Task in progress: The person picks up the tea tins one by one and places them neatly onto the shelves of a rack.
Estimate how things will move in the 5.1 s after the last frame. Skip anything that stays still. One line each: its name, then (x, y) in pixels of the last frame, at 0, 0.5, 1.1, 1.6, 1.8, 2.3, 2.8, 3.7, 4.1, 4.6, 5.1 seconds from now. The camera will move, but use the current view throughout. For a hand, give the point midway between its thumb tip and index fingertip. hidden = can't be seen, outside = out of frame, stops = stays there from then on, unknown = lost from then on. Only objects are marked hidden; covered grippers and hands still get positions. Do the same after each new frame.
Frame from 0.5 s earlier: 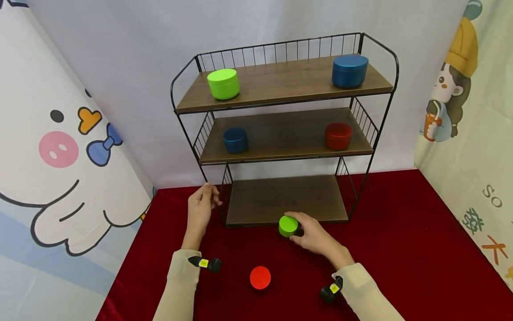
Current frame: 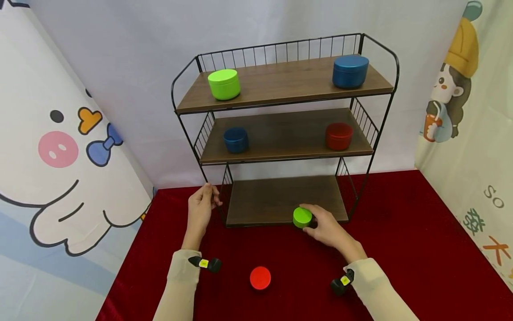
small green tea tin: (302, 218) (317, 210) (324, 207) stops
right hand: (296, 214) (310, 207) (316, 204) (318, 204) (318, 204) (310, 203) (286, 221) (267, 255) (263, 263) (259, 266) (256, 267)

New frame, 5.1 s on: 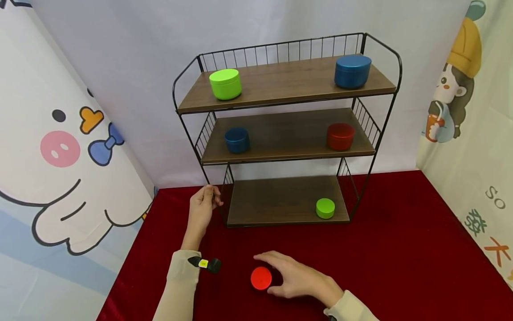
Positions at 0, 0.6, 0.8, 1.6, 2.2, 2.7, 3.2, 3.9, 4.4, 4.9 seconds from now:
small red tea tin: (261, 279) (261, 279) (261, 279) (260, 279) (260, 279) (258, 275) (260, 264) (260, 253) (260, 242) (255, 233)
right hand: (257, 266) (257, 268) (257, 268) (257, 271) (256, 272) (254, 268) (256, 257) (257, 247) (256, 236) (252, 228)

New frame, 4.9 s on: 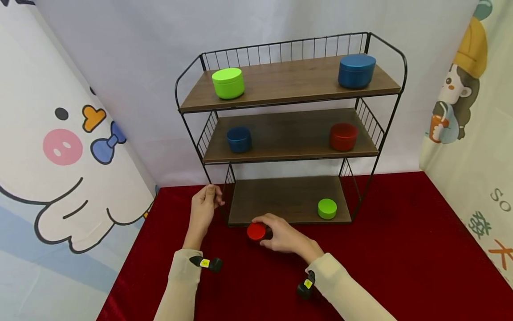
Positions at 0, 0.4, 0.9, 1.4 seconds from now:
small red tea tin: (256, 233) (254, 223) (253, 216) (252, 213)
right hand: (253, 228) (250, 219) (250, 212) (249, 209)

